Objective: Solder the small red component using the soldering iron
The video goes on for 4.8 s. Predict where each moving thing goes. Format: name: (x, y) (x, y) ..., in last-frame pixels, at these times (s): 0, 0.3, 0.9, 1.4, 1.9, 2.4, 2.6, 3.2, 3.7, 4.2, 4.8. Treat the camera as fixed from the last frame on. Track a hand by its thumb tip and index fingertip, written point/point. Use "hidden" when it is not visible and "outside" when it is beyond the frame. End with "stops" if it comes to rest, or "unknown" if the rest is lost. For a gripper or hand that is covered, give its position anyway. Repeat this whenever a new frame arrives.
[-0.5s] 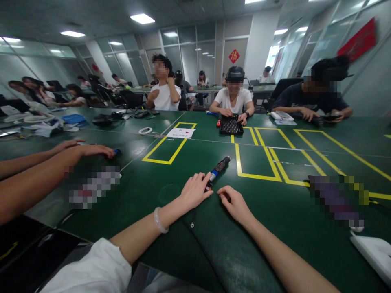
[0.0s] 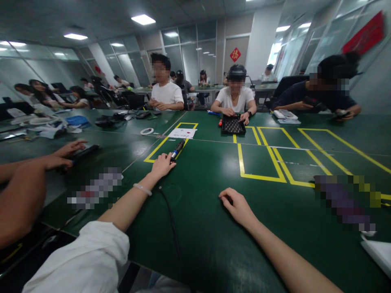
black and blue corded tool: (175, 153) (165, 150) (165, 148) (165, 151) (165, 151) (165, 151) (165, 151) (165, 151) (164, 151) (174, 160) (214, 180)
left hand: (176, 163)/(172, 155) (165, 160)/(161, 152) (165, 153)/(163, 153) (215, 193)/(218, 186) (219, 203)/(222, 193) (219, 198)/(219, 193) (219, 198)/(219, 195) (191, 175)/(194, 165) (158, 164)/(159, 155) (175, 176)/(172, 164) (211, 203)/(213, 182)
right hand: (224, 198)/(220, 199) (224, 199)/(220, 200) (223, 199)/(220, 200) (221, 202)/(219, 193) (219, 204)/(218, 201) (220, 198)/(220, 200) stops

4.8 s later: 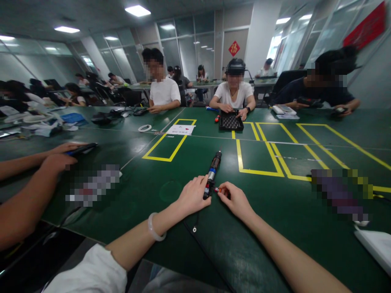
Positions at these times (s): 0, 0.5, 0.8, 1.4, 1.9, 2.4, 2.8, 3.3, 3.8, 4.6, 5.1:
black and blue corded tool: (212, 174) (214, 176) (215, 176) (216, 173) (208, 167) (169, 150) (160, 147) stops
small red component: (217, 190) (215, 191) (213, 192) (212, 190) (204, 181) hidden hidden hidden hidden (216, 189) (217, 188)
left hand: (210, 198)/(211, 177) (211, 199)/(213, 178) (210, 199)/(213, 178) (216, 194)/(214, 175) (206, 183)/(204, 168) (169, 159)/(165, 150) (158, 157)/(155, 149) (167, 150)/(165, 150) (218, 196)/(224, 183) (216, 192)/(218, 186) (216, 192)/(218, 189)
right hand: (220, 194)/(219, 192) (218, 195)/(218, 194) (217, 195)/(215, 193) (220, 196)/(212, 193) (220, 197)/(211, 187) (217, 198)/(211, 194) (216, 199)/(210, 196) (216, 196)/(211, 194) (214, 198)/(213, 194) (218, 192)/(218, 190) (219, 189)/(220, 188)

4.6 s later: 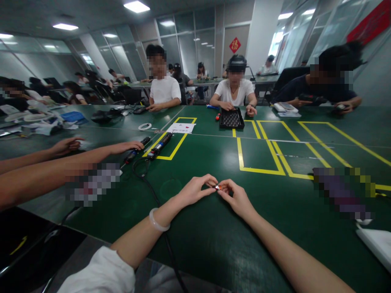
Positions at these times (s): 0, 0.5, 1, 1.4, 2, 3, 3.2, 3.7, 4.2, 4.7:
black and blue corded tool: (160, 146) (160, 146) (160, 146) (161, 145) (189, 160) (215, 176) (214, 176) (193, 160) (163, 147) (162, 146)
small red component: (217, 187) (217, 187) (215, 190) (214, 190) (214, 190) (215, 191) (215, 190) (191, 171) hidden hidden
left hand: (217, 190)/(219, 185) (217, 190)/(219, 188) (176, 160)/(175, 150) (160, 154)/(158, 149) (190, 178)/(188, 164) (217, 196)/(216, 177) (216, 193)/(215, 175) (193, 173)/(191, 159) (165, 156)/(161, 147) (161, 151)/(158, 149)

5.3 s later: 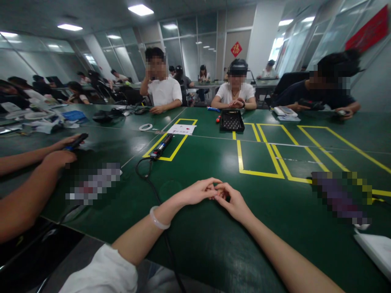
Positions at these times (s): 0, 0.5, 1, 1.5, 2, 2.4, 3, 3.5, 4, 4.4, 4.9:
black and blue corded tool: (161, 147) (161, 147) (161, 147) (161, 147) (164, 146) (171, 151) (207, 171) (217, 177) (217, 175) (205, 169) (176, 150)
small red component: hidden (217, 191) (219, 189) (217, 191) (214, 193) (212, 194) (216, 190) (213, 194) (214, 193) (198, 183) hidden
left hand: (219, 193)/(223, 184) (219, 193)/(217, 188) (219, 193)/(221, 188) (210, 179)/(211, 182) (162, 157)/(158, 151) (171, 166)/(167, 157) (204, 192)/(203, 176) (209, 202)/(212, 181) (214, 196)/(212, 177) (201, 185)/(199, 168) (176, 160)/(172, 151)
right hand: (216, 197)/(216, 192) (218, 194)/(218, 192) (221, 188)/(221, 195) (218, 193)/(218, 192) (217, 195)/(216, 193) (216, 196)/(214, 193) (219, 193)/(218, 190) (217, 198)/(215, 194) stops

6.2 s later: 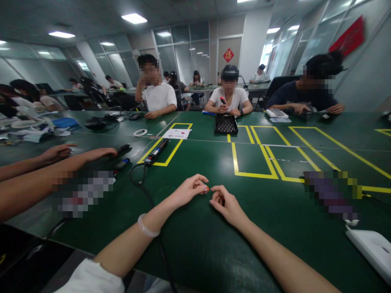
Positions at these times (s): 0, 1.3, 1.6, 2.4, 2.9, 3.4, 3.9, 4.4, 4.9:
black and blue corded tool: (156, 151) (156, 151) (156, 151) (161, 153) (186, 169) (209, 182) (211, 183) (206, 177) (173, 157)
small red component: (208, 189) (210, 195) (208, 197) (206, 199) (207, 198) (209, 199) (208, 200) (201, 195) hidden
left hand: (207, 187)/(208, 183) (209, 198)/(211, 194) (176, 171)/(178, 163) (159, 167)/(157, 158) (185, 188)/(184, 175) (203, 206)/(209, 185) (207, 206)/(209, 184) (203, 197)/(204, 178) (173, 168)/(170, 157)
right hand: (211, 202)/(210, 194) (211, 199)/(213, 197) (210, 201)/(211, 199) (208, 201)/(209, 201) (208, 201)/(210, 200) (211, 203)/(212, 202) (213, 204)/(210, 202) (213, 203)/(209, 195) (211, 204)/(208, 199)

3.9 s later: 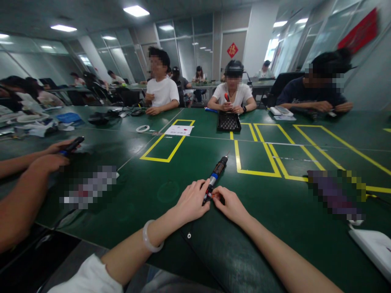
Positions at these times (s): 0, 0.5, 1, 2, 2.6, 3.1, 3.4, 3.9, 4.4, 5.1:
black and blue corded tool: (214, 178) (210, 172) (176, 152) (163, 146) stops
small red component: (210, 195) (204, 190) hidden hidden (212, 196) (213, 192) (212, 192) (213, 191) (213, 191) (210, 194)
left hand: (209, 201)/(212, 181) (206, 193)/(207, 174) (175, 164)/(173, 153) (163, 152)/(161, 152) (214, 194)/(220, 184) (213, 194)/(214, 189) (213, 195)/(214, 188) (213, 194)/(215, 187) (213, 193)/(215, 191) (163, 159)/(159, 149)
right hand: (215, 199)/(213, 198) (216, 199)/(211, 191) (214, 200)/(211, 195) (213, 200)/(209, 196) (211, 199)/(212, 195) (213, 197)/(214, 194) (214, 196)/(215, 193) (215, 192)/(215, 192) (216, 190)/(217, 189) (212, 196)/(213, 195)

